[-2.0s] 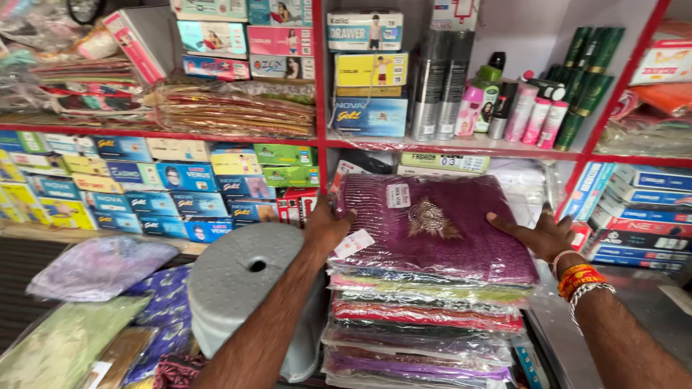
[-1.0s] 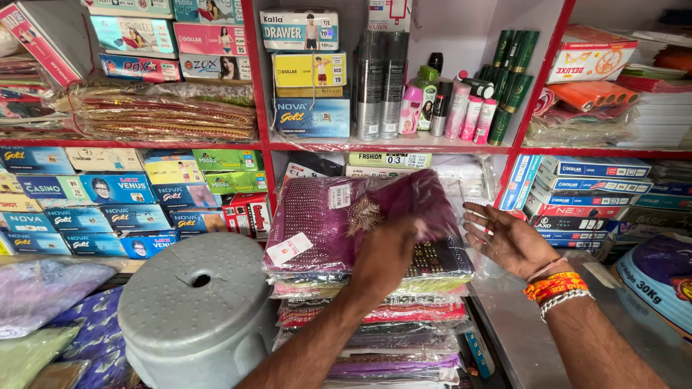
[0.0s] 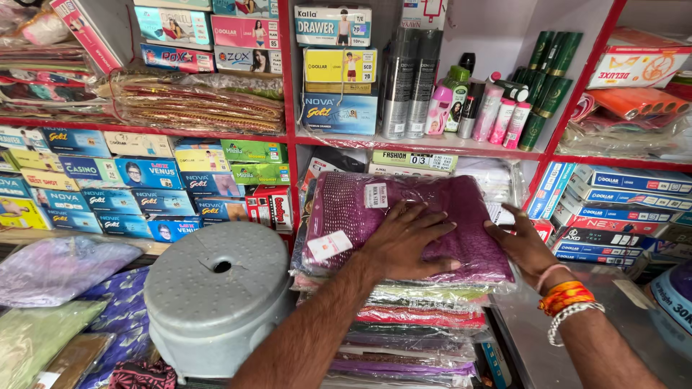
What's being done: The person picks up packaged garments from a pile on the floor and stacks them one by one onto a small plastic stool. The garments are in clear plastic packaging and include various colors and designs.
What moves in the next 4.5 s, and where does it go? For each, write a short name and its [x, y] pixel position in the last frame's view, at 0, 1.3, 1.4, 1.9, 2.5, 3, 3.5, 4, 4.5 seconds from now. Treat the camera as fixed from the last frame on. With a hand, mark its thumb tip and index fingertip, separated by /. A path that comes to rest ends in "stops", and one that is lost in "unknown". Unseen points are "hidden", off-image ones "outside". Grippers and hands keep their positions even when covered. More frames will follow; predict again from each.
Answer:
purple embroidered garment packet: [402, 227] [388, 221] [390, 221] [394, 216] [391, 222] [391, 221] [386, 224] [403, 219] [403, 219]
left hand: [454, 270]/[448, 223] [346, 204]/[334, 189] [346, 202]/[333, 189] [347, 199]/[336, 189] [346, 206]/[333, 192] [345, 204]/[333, 192] [339, 210]/[325, 194] [297, 248]/[296, 228] [160, 305]/[166, 291]
right hand: [495, 225]/[500, 210] [433, 212]/[442, 200] [429, 209]/[439, 198] [428, 207]/[436, 199] [429, 214]/[437, 203] [429, 209]/[440, 201] [428, 222]/[441, 202] [322, 257]/[333, 226] [165, 347]/[171, 296]

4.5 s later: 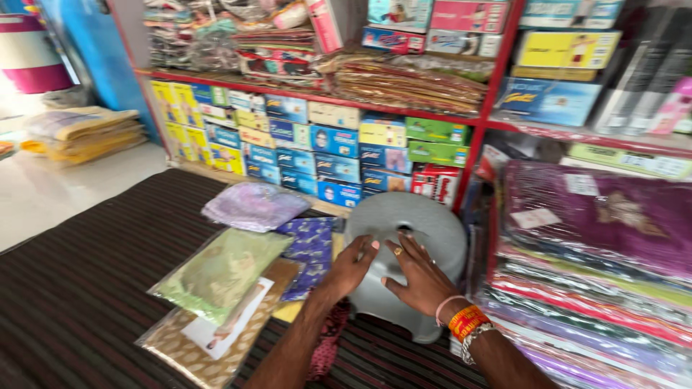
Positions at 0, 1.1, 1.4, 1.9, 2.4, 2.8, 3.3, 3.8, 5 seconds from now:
light green garment packet: [224, 272] [224, 272] [224, 272] [224, 272] [230, 271] [233, 270] [278, 262] [343, 250] [406, 238]
pink and black patterned cloth: [330, 337] [330, 337] [330, 337] [330, 337] [330, 337] [330, 337] [330, 337] [330, 337] [296, 319]
brown leaf-print garment packet: [222, 324] [222, 324] [236, 344] [247, 332] [245, 317] stops
left hand: [376, 247]/[370, 238] [278, 314]/[271, 288] [258, 308]/[257, 286] [290, 291]/[276, 283] [242, 289]/[234, 280] [233, 259]/[232, 260] [225, 236]/[228, 226] [279, 179]/[267, 183] [296, 302]/[295, 291]
right hand: [383, 281]/[388, 241] [343, 265]/[331, 250] [342, 262]/[335, 250] [338, 260]/[332, 248] [337, 259]/[331, 248] [333, 261]/[328, 243] [306, 258]/[334, 220] [391, 210]/[391, 213] [400, 249]/[413, 230]

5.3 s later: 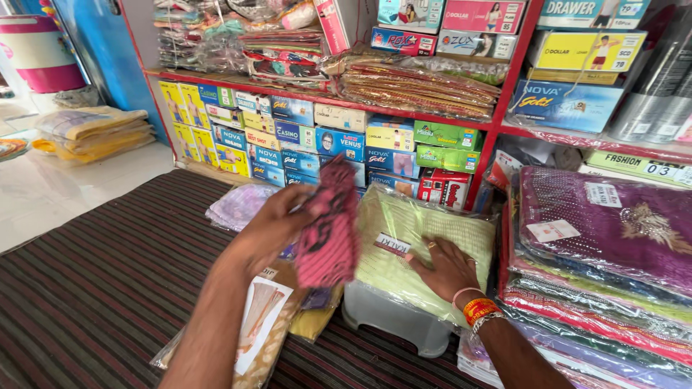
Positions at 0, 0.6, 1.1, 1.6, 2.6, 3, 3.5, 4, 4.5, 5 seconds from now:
light green garment packet: [422, 249] [408, 254] [410, 261] [413, 258] [414, 254] [408, 253] [405, 257] stops
pink and black patterned cloth: [328, 225] [398, 235] [393, 228] [390, 209] [372, 249] [437, 286] [392, 217] [410, 248] [396, 242] [442, 227]
left hand: [315, 216]/[318, 199] [431, 250]/[425, 226] [423, 221]/[429, 207] [418, 212]/[409, 195] [381, 239]/[376, 227] [440, 291]/[438, 272] [417, 210]/[408, 197] [393, 216]/[380, 205] [380, 214]/[370, 209] [375, 227]/[365, 215]
right hand: [411, 258]/[428, 239] [447, 238]/[450, 213] [427, 240]/[440, 221] [425, 238]/[436, 216] [424, 240]/[437, 219] [424, 241]/[437, 220] [425, 241]/[440, 218] [433, 246]/[441, 220] [426, 227]/[438, 213] [428, 235]/[436, 224]

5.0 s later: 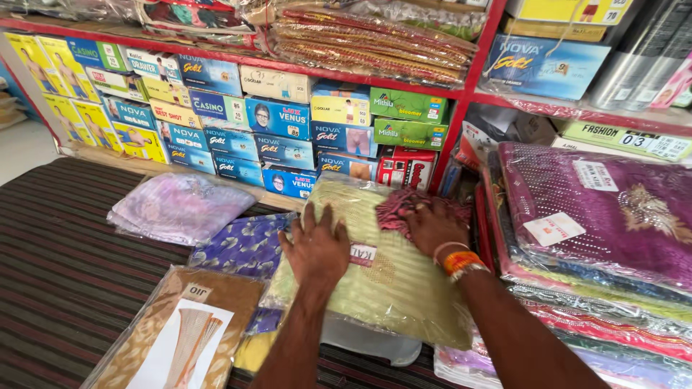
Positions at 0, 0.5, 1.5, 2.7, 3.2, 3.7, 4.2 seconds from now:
light green garment packet: [373, 257] [380, 251] [384, 252] [420, 309] [402, 323] [509, 359] outside
pink and black patterned cloth: [416, 213] [395, 268] [459, 362] outside stops
left hand: [339, 223]/[325, 206] [346, 223]/[332, 204] [322, 256]/[293, 255] [321, 269]/[308, 216] [260, 321]/[256, 236] [353, 346]/[343, 273] [439, 349]/[485, 242]
right hand: [402, 224]/[409, 208] [391, 290]/[394, 275] [470, 377]/[474, 346] outside/[512, 323] outside/[529, 325] outside/[659, 319] outside

